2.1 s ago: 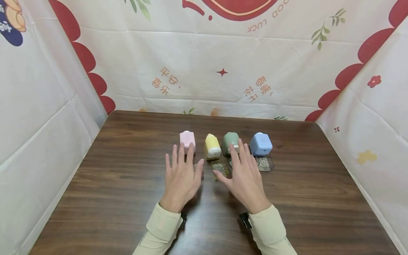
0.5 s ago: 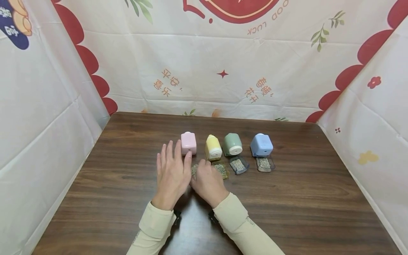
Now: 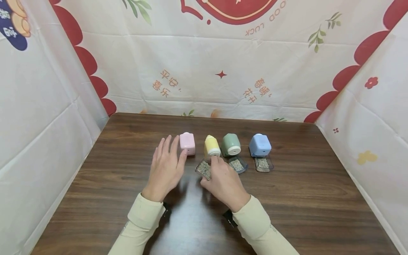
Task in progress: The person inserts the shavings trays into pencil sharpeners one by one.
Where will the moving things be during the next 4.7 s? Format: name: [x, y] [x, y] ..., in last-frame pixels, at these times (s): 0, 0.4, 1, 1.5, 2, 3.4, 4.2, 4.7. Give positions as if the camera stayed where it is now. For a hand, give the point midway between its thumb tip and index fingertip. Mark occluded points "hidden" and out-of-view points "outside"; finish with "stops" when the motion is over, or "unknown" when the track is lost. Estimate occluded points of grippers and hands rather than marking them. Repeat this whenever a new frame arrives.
pink pencil sharpener: [187, 143] [187, 143] [187, 143] [189, 148] [187, 159] [199, 184] stops
clear pinkish shavings tray: [204, 169] [216, 176] [225, 189] [226, 190] [227, 188] [212, 191] [207, 191] [207, 191]
left hand: [188, 143] [185, 140] [195, 142] [195, 145] [190, 155] [202, 184] stops
right hand: [214, 170] [225, 177] [237, 188] [237, 189] [238, 188] [222, 192] [210, 188] [209, 187]

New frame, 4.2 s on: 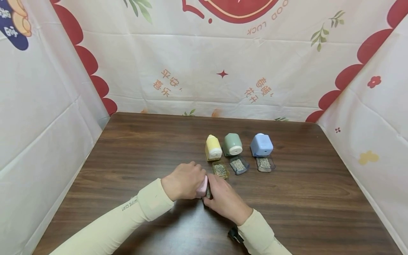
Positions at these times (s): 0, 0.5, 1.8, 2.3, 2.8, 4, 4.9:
pink pencil sharpener: [201, 187] [203, 187] [202, 188] [202, 188] [202, 188] [202, 187] [167, 148]
left hand: [205, 185] [205, 185] [203, 186] [204, 186] [205, 186] [204, 187] [172, 149]
right hand: [211, 189] [210, 187] [223, 200] [219, 199] [216, 199] [235, 183] [238, 186]

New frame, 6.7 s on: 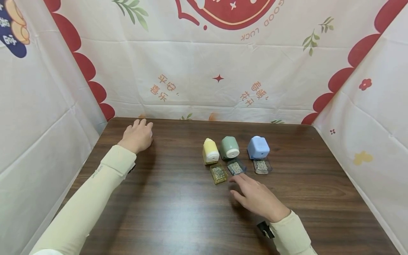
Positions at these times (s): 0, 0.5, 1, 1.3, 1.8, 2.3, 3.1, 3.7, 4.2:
yellow pencil sharpener: [210, 151] [210, 151] [210, 151] [210, 151] [210, 151] [210, 151] [210, 151] [211, 157] [205, 163]
clear yellow shavings tray: [218, 174] [218, 174] [218, 174] [214, 172] [218, 178] [227, 189] stops
left hand: [157, 130] [171, 131] [183, 137] [185, 140] [189, 147] [191, 151] [215, 147] [221, 152] [211, 158]
right hand: [237, 185] [231, 171] [224, 170] [223, 171] [226, 174] [235, 186] [234, 191] stops

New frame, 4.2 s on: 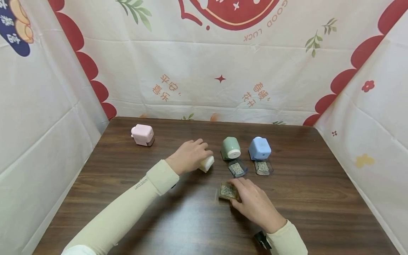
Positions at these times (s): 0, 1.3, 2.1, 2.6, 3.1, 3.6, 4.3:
yellow pencil sharpener: [207, 163] [198, 182] stops
clear yellow shavings tray: [228, 192] [222, 188] [208, 190] stops
left hand: [212, 158] [202, 186] stops
right hand: [236, 191] [230, 187] [216, 188] [213, 186] [208, 184] [215, 181] [220, 196]

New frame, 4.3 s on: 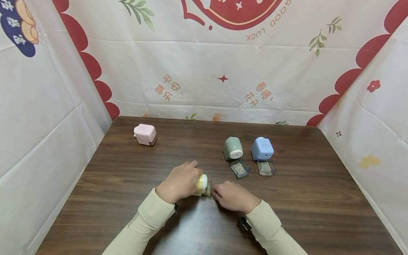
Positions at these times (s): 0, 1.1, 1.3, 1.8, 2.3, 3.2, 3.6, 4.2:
yellow pencil sharpener: [201, 183] [201, 184] [201, 184] [201, 184] [201, 184] [197, 177] [187, 156] [179, 137]
left hand: [205, 186] [205, 185] [205, 185] [205, 185] [205, 186] [199, 175] [191, 153] [184, 135]
right hand: [222, 196] [215, 195] [215, 195] [216, 196] [225, 186] [231, 187] stops

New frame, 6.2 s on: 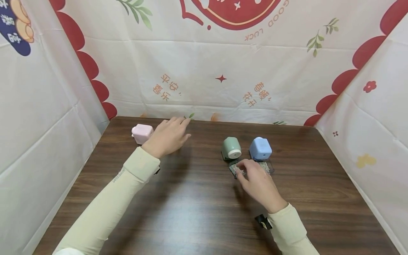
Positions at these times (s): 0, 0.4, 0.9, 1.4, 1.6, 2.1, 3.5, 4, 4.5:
green pencil sharpener: [231, 148] [231, 148] [231, 148] [231, 148] [231, 148] [231, 148] [229, 154] [216, 152] [210, 169]
clear gray-green shavings tray: [235, 169] [235, 169] [235, 169] [231, 179] [228, 185] [226, 194] [224, 197] [228, 195] [230, 193]
left hand: [196, 127] [199, 136] [198, 145] [204, 148] [210, 148] [236, 143] [236, 150] [222, 150] [214, 167]
right hand: [243, 169] [246, 162] [245, 169] [238, 176] [235, 184] [232, 193] [230, 196] [233, 194] [235, 192]

